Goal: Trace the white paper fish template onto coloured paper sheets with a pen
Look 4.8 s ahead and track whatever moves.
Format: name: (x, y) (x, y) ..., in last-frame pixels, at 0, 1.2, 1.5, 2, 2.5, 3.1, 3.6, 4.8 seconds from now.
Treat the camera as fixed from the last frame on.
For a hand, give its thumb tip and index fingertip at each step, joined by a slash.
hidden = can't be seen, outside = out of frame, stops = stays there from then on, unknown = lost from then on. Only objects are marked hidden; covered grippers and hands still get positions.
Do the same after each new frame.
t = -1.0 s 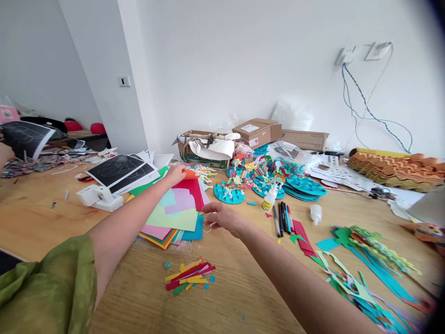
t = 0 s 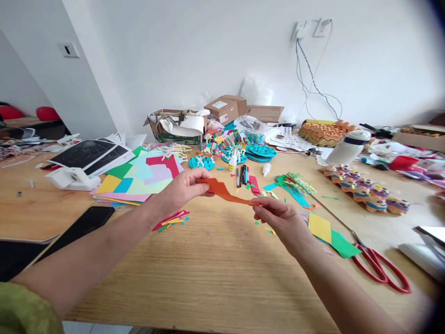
orange paper sheet: (224, 191) (227, 251) (227, 256) (226, 254) (221, 252) (223, 257) stops
left hand: (212, 187)/(214, 188) (221, 276)/(223, 261) (221, 266)/(222, 257) (212, 245)/(220, 252) (209, 234)/(211, 238) (210, 234)/(201, 242) (207, 229)/(213, 234) (222, 248)/(231, 258)
right hand: (254, 207)/(249, 205) (235, 239)/(230, 244) (232, 233)/(226, 238) (227, 233)/(227, 236) (224, 227)/(224, 233) (225, 225)/(219, 228) (233, 213)/(225, 211) (245, 230)/(246, 217)

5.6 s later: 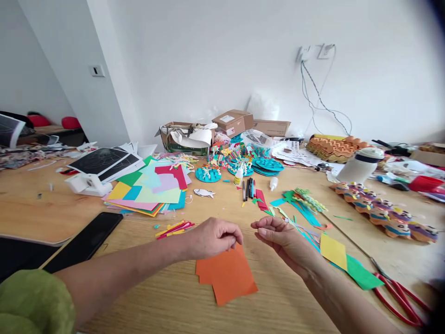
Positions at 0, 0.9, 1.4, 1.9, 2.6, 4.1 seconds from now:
orange paper sheet: (227, 274) (226, 267) (222, 264) stops
white paper fish template: (204, 193) (204, 193) (206, 194) (208, 191) (210, 187) (235, 234)
left hand: (230, 239)/(240, 247) (216, 312)/(228, 277) (203, 198)/(208, 191) unknown
right hand: (258, 230)/(260, 226) (237, 296)/(230, 262) (244, 312)/(235, 304) (250, 312)/(238, 304) (263, 274)/(247, 267) (342, 319)/(328, 315)

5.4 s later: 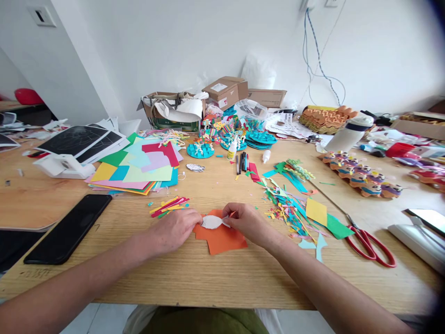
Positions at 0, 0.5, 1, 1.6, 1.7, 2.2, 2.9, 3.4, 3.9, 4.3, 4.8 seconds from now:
left hand: (194, 222)/(202, 227) (199, 237)/(204, 237) (197, 234)/(206, 234) (193, 241)/(203, 238) (193, 243)/(203, 238) (189, 239)/(200, 239) (190, 233)/(203, 233) (202, 231)/(211, 229) (202, 228)/(208, 231) (202, 229)/(208, 230) (190, 217)/(204, 222)
right hand: (227, 221)/(223, 221) (228, 218)/(223, 220) (213, 251)/(208, 231) (215, 251)/(210, 235) (215, 251)/(210, 236) (214, 248)/(209, 236) (213, 247)/(208, 236) (220, 242)/(213, 227) (268, 218)/(251, 217) (249, 232)/(232, 233) (222, 237)/(213, 233)

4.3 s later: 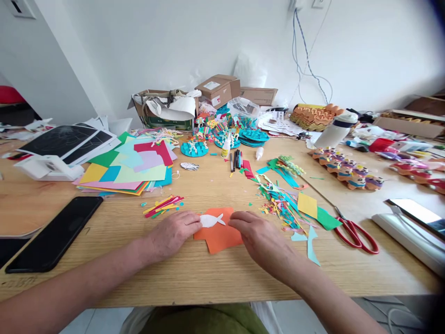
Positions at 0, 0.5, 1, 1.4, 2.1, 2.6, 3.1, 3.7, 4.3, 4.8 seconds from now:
left hand: (197, 227)/(204, 228) (185, 215)/(199, 219) (189, 224)/(197, 230) (190, 237)/(198, 236) (186, 235)/(197, 235) (191, 231)/(196, 237) (180, 217)/(197, 225) (188, 221)/(199, 226) (187, 219)/(198, 227) (194, 227)/(206, 230)
right hand: (244, 227)/(227, 229) (217, 234)/(209, 231) (217, 235)/(209, 232) (217, 235)/(209, 233) (217, 236)/(206, 230) (217, 235)/(208, 233) (216, 233)/(207, 230) stops

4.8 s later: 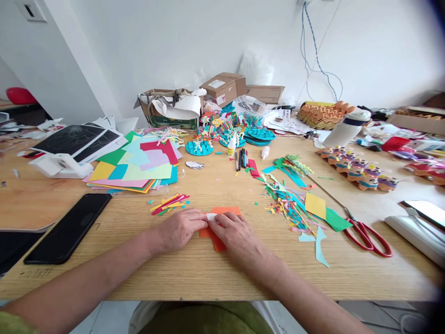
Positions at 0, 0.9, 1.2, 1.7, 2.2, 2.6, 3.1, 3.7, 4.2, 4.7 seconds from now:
clear pen with black tip: (236, 161) (236, 161) (236, 161) (236, 161) (236, 161) (237, 163) (238, 165) (256, 185) (259, 187) (230, 217)
left hand: (200, 225)/(211, 228) (203, 227)/(214, 226) (202, 226)/(214, 226) (205, 226)/(214, 228) (209, 223)/(217, 223) (209, 222)/(214, 223) (209, 223)/(216, 222) (207, 225)/(216, 226) stops
right hand: (219, 233)/(209, 228) (352, 226)/(344, 229) (318, 220)/(311, 225) (261, 176)/(256, 180) (236, 160)/(238, 157) (234, 160)/(237, 158) (234, 160)/(236, 157) (259, 184)/(250, 180) (251, 185)/(243, 184) (218, 209)/(214, 208)

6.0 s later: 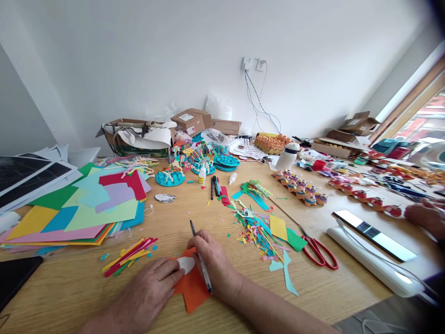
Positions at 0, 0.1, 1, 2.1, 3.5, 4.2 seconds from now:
clear pen with black tip: (201, 259) (201, 257) (204, 254) (218, 236) (204, 235) (199, 245)
left hand: (176, 279)/(187, 277) (176, 278)/(186, 277) (173, 278)/(187, 277) (176, 286)/(185, 279) (172, 282)/(183, 276) (171, 291)/(188, 270)
right hand: (199, 257)/(185, 251) (198, 257)/(186, 251) (198, 252)/(189, 248) (200, 234)/(198, 236) (188, 247)/(189, 245) (181, 256)/(182, 255)

